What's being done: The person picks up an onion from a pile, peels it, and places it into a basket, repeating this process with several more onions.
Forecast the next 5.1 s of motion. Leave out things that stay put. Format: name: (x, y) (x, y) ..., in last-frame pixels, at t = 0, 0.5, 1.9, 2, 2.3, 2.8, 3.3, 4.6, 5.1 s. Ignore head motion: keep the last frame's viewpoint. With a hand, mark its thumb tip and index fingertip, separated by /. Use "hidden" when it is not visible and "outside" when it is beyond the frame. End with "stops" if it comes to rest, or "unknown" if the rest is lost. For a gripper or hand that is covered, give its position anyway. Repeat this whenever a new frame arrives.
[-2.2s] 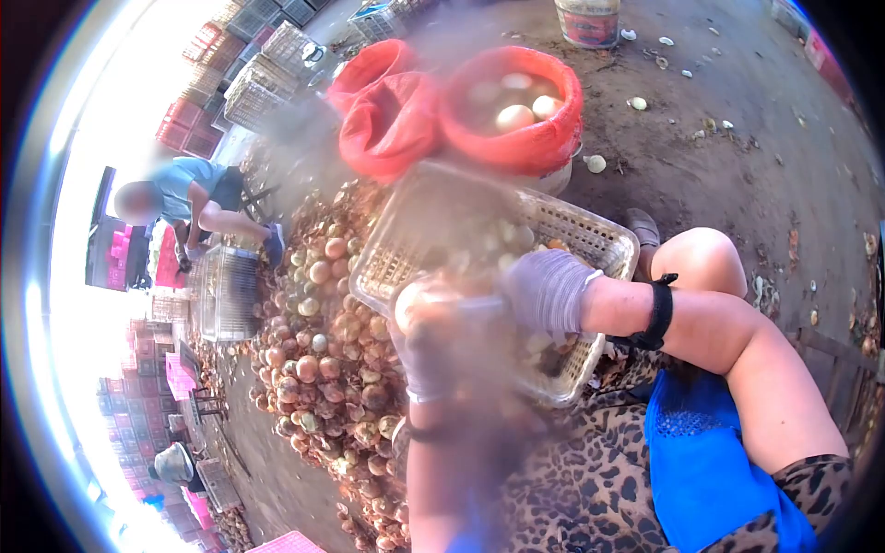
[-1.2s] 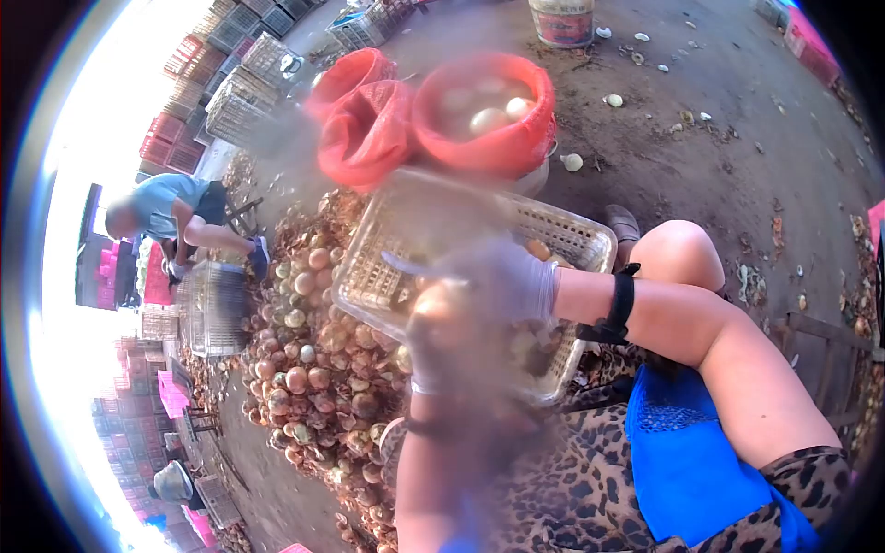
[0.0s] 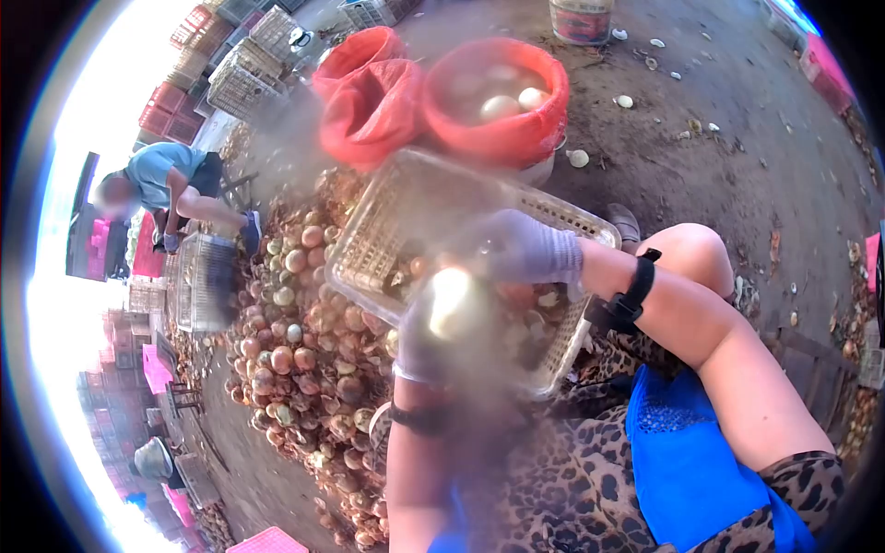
onion: (454, 299) (469, 327) (452, 302) (431, 288) (426, 278) (416, 286) (432, 294) (453, 268) (446, 270)
small knife: (463, 252) (469, 262) (482, 249) (473, 246) (453, 282) (456, 252) (483, 220) (487, 254) (483, 249)
left hand: (479, 296)/(473, 271) (469, 314)/(474, 284) (419, 304)/(468, 267) (382, 285)/(444, 260) (390, 282)/(458, 260) (398, 287)/(455, 262) (402, 294)/(446, 248) (485, 298)/(420, 230) (476, 290)/(443, 237)
right hand: (476, 272)/(444, 247) (479, 296)/(459, 285) (491, 279)/(470, 264) (485, 268)/(463, 243) (466, 292)/(437, 254) (466, 276)/(440, 238) (478, 257)/(458, 234) (484, 279)/(472, 270) (479, 269)/(469, 240)

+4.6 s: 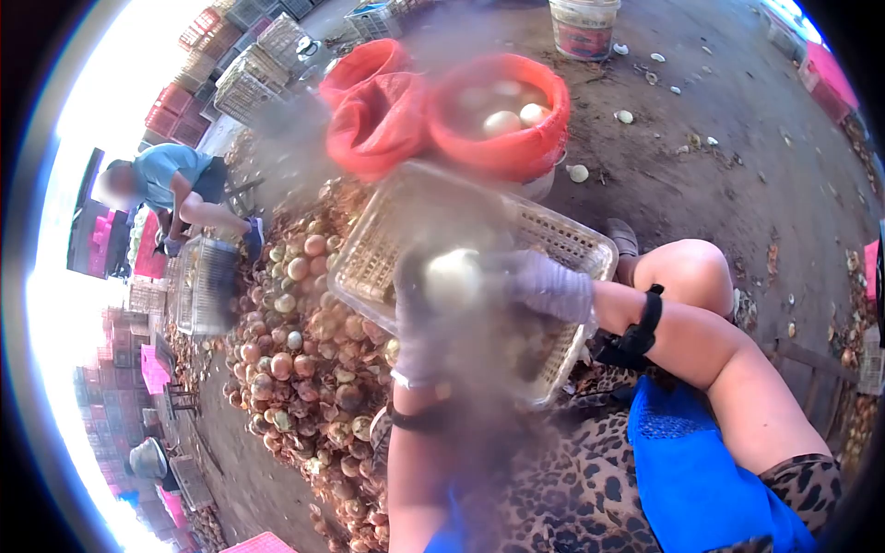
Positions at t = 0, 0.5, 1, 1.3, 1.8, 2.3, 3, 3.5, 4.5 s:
onion: (454, 278) (447, 280) (445, 289) (434, 283) (446, 288) (429, 281) (454, 298) (448, 315) (444, 276)
small knife: (487, 265) (483, 261) (484, 272) (475, 273) (459, 299) (482, 271) (491, 275) (495, 260) (504, 293)
left hand: (484, 307)/(423, 242) (475, 300)/(444, 249) (471, 312)/(407, 250) (460, 301)/(430, 255) (484, 308)/(440, 257) (437, 296)/(442, 259) (464, 328)/(448, 283) (476, 329)/(437, 281) (470, 299)/(422, 248)
right hand: (483, 289)/(472, 281) (478, 280)/(470, 252) (470, 297)/(460, 278) (474, 297)/(456, 250) (467, 270)/(462, 281) (476, 295)/(465, 269) (504, 313)/(489, 287) (495, 291)/(480, 277) (519, 319)/(504, 302)

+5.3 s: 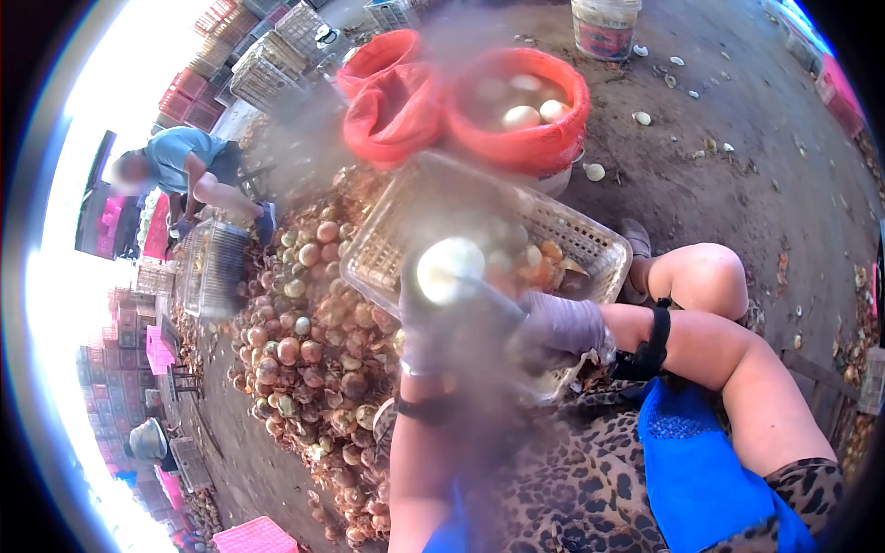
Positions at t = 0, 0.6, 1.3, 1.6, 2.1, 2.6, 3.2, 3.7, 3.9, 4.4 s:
onion: (449, 270) (444, 270) (453, 292) (469, 296) (461, 302) (461, 299) (438, 278) (473, 194) (505, 90) (505, 90)
small knife: (495, 299) (503, 303) (493, 309) (491, 310) (492, 317) (491, 316) (503, 298) (542, 262) (559, 245) (518, 330)
left hand: (455, 297)/(436, 238) (468, 290)/(437, 242) (455, 276)/(461, 260) (431, 267)/(480, 267) (422, 281)/(471, 276) (435, 276)/(475, 270) (393, 275)/(444, 263) (451, 181)/(499, 180) (383, 163)/(423, 156) (385, 435)/(389, 434)
right hand: (511, 345)/(503, 347) (517, 342)/(504, 330) (535, 320)/(537, 309) (534, 335)/(524, 333) (538, 351)/(544, 347) (531, 347)/(530, 342) (525, 309)/(518, 305) (558, 281)/(553, 270) (558, 272)/(552, 263) (522, 331)/(520, 325)

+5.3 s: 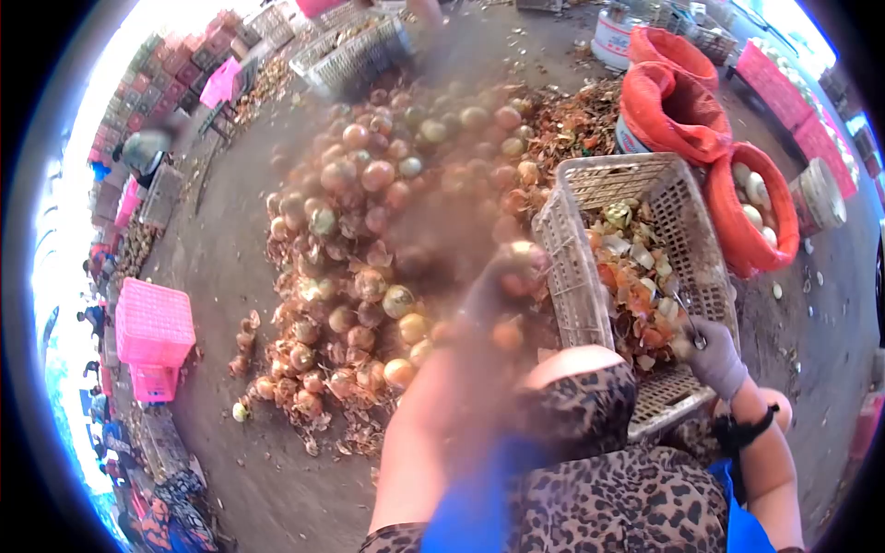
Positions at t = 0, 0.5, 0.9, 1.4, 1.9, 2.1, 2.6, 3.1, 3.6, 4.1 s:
onion: (521, 265) (753, 282) (752, 276) (736, 262) (767, 289) (713, 286) (735, 292) (748, 313) (763, 329) (730, 293)
small knife: (689, 321) (786, 323) (753, 318) (718, 310) (731, 311) (722, 318) (696, 318) (762, 304) (807, 302) (758, 318)
left hand: (536, 262)/(549, 259) (772, 321)/(742, 266) (765, 297)/(740, 262) (750, 302)/(729, 250) (775, 295)/(761, 279) (710, 273)/(710, 269) (742, 309)/(727, 292) (750, 317)/(743, 323) (781, 346)/(755, 303) (713, 253)/(741, 285)
right hand: (679, 347)/(676, 328) (780, 338)/(764, 322) (747, 337)/(748, 323) (719, 347)/(715, 331) (741, 341)/(736, 338) (735, 346)/(734, 345) (695, 349)/(692, 345) (763, 319)/(761, 307) (802, 309)/(798, 314) (754, 333)/(750, 295)

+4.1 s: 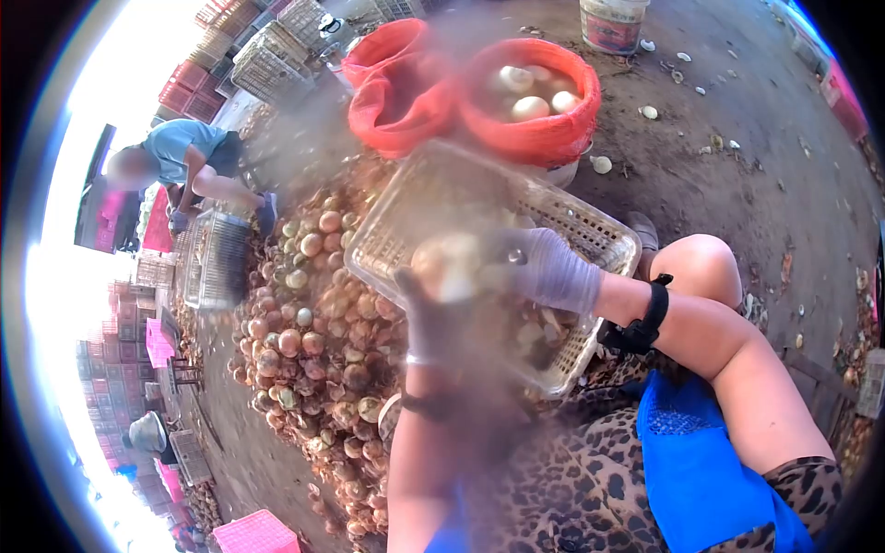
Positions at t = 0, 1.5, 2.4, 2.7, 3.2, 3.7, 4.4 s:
onion: (447, 268) (471, 273) (457, 260) (441, 266) (428, 269) (456, 267) (486, 245)
small knife: (498, 254) (483, 287) (495, 263) (500, 284) (470, 282) (492, 209) (516, 226)
left hand: (389, 271)/(459, 246) (484, 294)/(457, 251) (440, 274)/(470, 247) (407, 262)/(449, 245) (382, 277)/(437, 254) (415, 257)/(484, 248) (508, 255)/(462, 234)
right hand: (492, 279)/(477, 242) (524, 291)/(496, 240) (494, 288)/(478, 262) (510, 301)/(496, 266) (515, 299)/(494, 250) (505, 257)/(488, 234) (509, 243)/(501, 235)

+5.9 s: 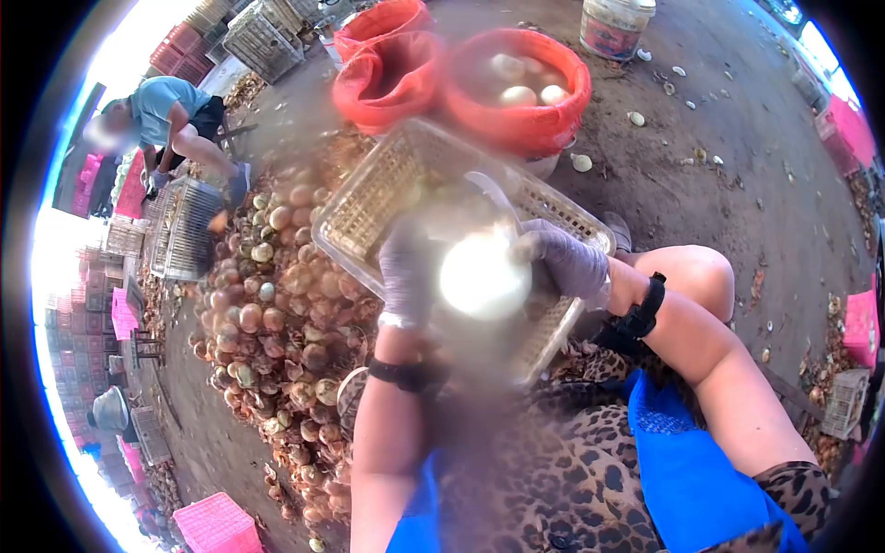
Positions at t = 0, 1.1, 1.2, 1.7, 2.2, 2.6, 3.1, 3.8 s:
onion: (484, 275) (430, 243) (412, 230) (397, 233) (422, 232) (433, 259) (437, 283) (456, 261)
small knife: (495, 198) (477, 210) (478, 218) (481, 261) (477, 257) (471, 273) (484, 299) (482, 235)
left hand: (448, 234)/(436, 213) (465, 266)/(421, 203) (437, 248)/(400, 204) (439, 261)/(361, 204) (448, 255)/(402, 204) (379, 233)/(435, 225) (387, 247)/(430, 247) (415, 231)/(460, 224)
right hand: (509, 252)/(483, 237) (476, 266)/(472, 221) (474, 273)/(473, 228) (482, 276)/(474, 267) (490, 278)/(487, 274) (487, 277)/(480, 270) (473, 313)/(478, 307) (472, 255)/(458, 215)

